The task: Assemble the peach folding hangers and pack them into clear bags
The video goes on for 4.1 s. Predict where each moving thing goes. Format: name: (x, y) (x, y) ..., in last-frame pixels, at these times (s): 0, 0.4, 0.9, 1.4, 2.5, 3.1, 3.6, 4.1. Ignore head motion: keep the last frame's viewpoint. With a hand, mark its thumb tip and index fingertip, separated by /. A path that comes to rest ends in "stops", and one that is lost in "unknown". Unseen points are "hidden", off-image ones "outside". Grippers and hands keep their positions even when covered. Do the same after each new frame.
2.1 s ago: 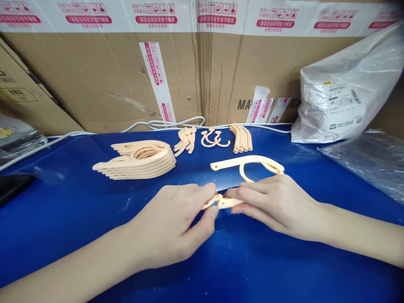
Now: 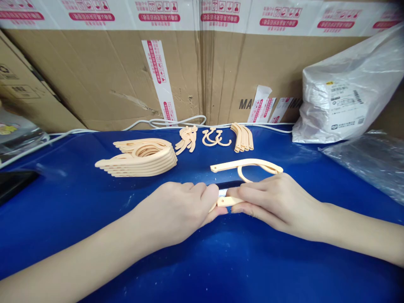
right hand: (237, 207)/(228, 203) (235, 209)/(230, 201) (238, 212)/(226, 204) (236, 210)/(225, 203) (237, 209)/(220, 199) (237, 208)/(224, 206) stops

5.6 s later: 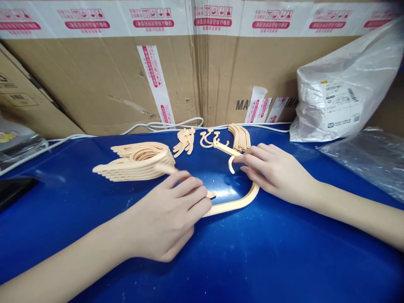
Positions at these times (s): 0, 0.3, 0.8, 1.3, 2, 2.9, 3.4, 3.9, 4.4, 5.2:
peach folding hanger: (251, 187) (250, 183) (248, 184) (249, 181) (247, 180) (249, 195) (244, 195) (233, 204) (214, 202) (195, 198)
small peach hanger clip: (193, 185) (201, 171) (206, 182) (221, 184) (220, 189) (218, 197) (217, 199) (217, 199) (206, 184) (227, 188)
left hand: (192, 215)/(206, 212) (182, 189)/(205, 190) (207, 209)/(206, 199) (207, 201)/(215, 195) (202, 193)/(204, 185) (206, 208)/(212, 203) (202, 206)/(210, 202) (198, 201)/(212, 196) (190, 181)/(192, 189) (193, 182)/(194, 180)
right hand: (244, 169)/(235, 164) (245, 164)/(238, 161) (242, 165)/(240, 159) (243, 166)/(240, 159) (246, 164)/(242, 158) (251, 173)/(237, 172) (246, 183)/(234, 183) (244, 194)/(229, 193) (234, 216)/(217, 195) (239, 195)/(234, 188)

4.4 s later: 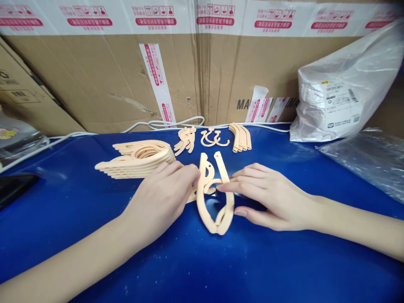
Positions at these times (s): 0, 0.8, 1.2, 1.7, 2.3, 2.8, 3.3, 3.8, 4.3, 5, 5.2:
peach folding hanger: (215, 198) (197, 194) (193, 194) (192, 195) (189, 197) (201, 197) (202, 182) stops
small peach hanger clip: (208, 181) (228, 185) (237, 189) (258, 195) (253, 195) (249, 191) (243, 170) (244, 173) (246, 178) (245, 181) (245, 182)
left hand: (193, 177)/(194, 185) (196, 178)/(196, 177) (194, 182)/(194, 179) (191, 183)/(197, 184) (186, 177)/(194, 178) (221, 232)/(221, 212) (213, 193)/(206, 199) (214, 191)/(208, 196) (213, 195)/(224, 188) (215, 197)/(214, 203) (215, 195)/(217, 200)
right hand: (235, 211)/(219, 191) (240, 192)/(235, 185) (260, 200)/(252, 201) (265, 213)/(263, 213) (246, 214)/(243, 200) (253, 198)/(257, 197) (242, 172)/(248, 184) (241, 175)/(249, 190) (234, 187)/(247, 193) (238, 188)/(248, 189) (238, 188)/(249, 188)

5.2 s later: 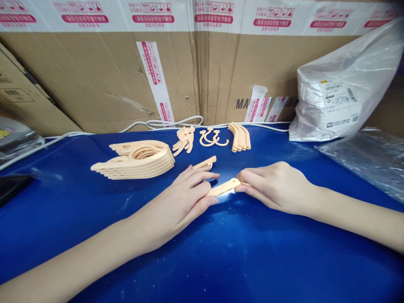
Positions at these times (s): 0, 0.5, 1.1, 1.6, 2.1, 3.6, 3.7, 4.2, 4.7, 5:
peach folding hanger: (204, 183) (204, 183) (203, 185) (203, 186) (205, 186) (207, 193) (201, 201) (197, 199) (197, 205) (198, 206)
small peach hanger clip: (245, 183) (247, 180) (246, 180) (246, 183) (246, 186) (249, 202) (248, 217) (221, 191) (222, 208) (222, 217)
left hand: (214, 197)/(216, 201) (213, 196)/(224, 186) (215, 200)/(218, 201) (214, 203)/(210, 210) (214, 201)/(213, 208) (213, 200)/(208, 211) (208, 191)/(207, 198) (197, 186)/(203, 177) (202, 190)/(206, 171) (203, 193)/(208, 175)
right hand: (238, 189)/(249, 189) (233, 186)/(250, 191) (235, 191)/(251, 196) (237, 192)/(249, 194) (241, 192)/(247, 189) (240, 210)/(247, 206) (244, 221)/(246, 220) (243, 205)/(225, 207) (233, 240)/(236, 225) (236, 241)/(240, 238)

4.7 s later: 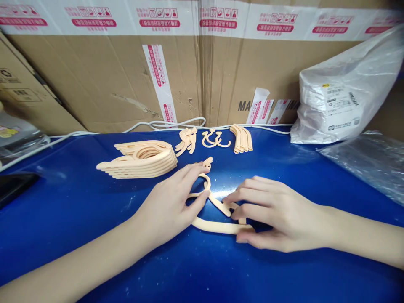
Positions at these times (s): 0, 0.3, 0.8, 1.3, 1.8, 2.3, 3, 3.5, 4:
peach folding hanger: (202, 204) (203, 206) (207, 204) (209, 199) (215, 199) (223, 201) (221, 190) stops
small peach hanger clip: (227, 208) (226, 216) (226, 213) (223, 202) (225, 191) (223, 184) hidden hidden hidden
left hand: (207, 190)/(211, 171) (207, 193)/(213, 176) (211, 200)/(217, 181) (215, 201)/(218, 182) (195, 187)/(217, 184) (214, 217)/(223, 178) (221, 218)/(218, 165) (221, 221)/(219, 167) (220, 216)/(217, 170)
right hand: (238, 238)/(240, 224) (241, 239)/(244, 237) (245, 221)/(239, 230) (242, 206)/(234, 213) (243, 181)/(241, 185) (237, 220)/(223, 191) (239, 188)/(252, 196) stops

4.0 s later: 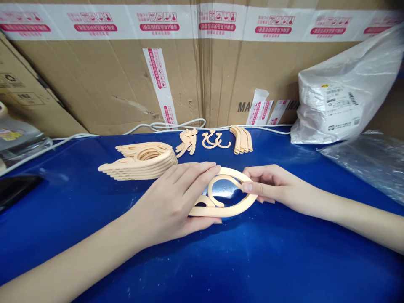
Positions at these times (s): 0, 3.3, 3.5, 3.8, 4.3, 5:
peach folding hanger: (221, 193) (149, 148) (149, 148) (144, 148) stops
left hand: (220, 217)/(217, 171) (132, 168)/(136, 136) (136, 156)/(135, 132) (120, 167)/(133, 135) (195, 170)/(204, 141) (209, 198)/(218, 177)
right hand: (238, 190)/(249, 197) (242, 190)/(231, 182) (243, 190)/(232, 182) (243, 190)/(232, 182) (243, 190)/(232, 183) (241, 126)/(253, 117)

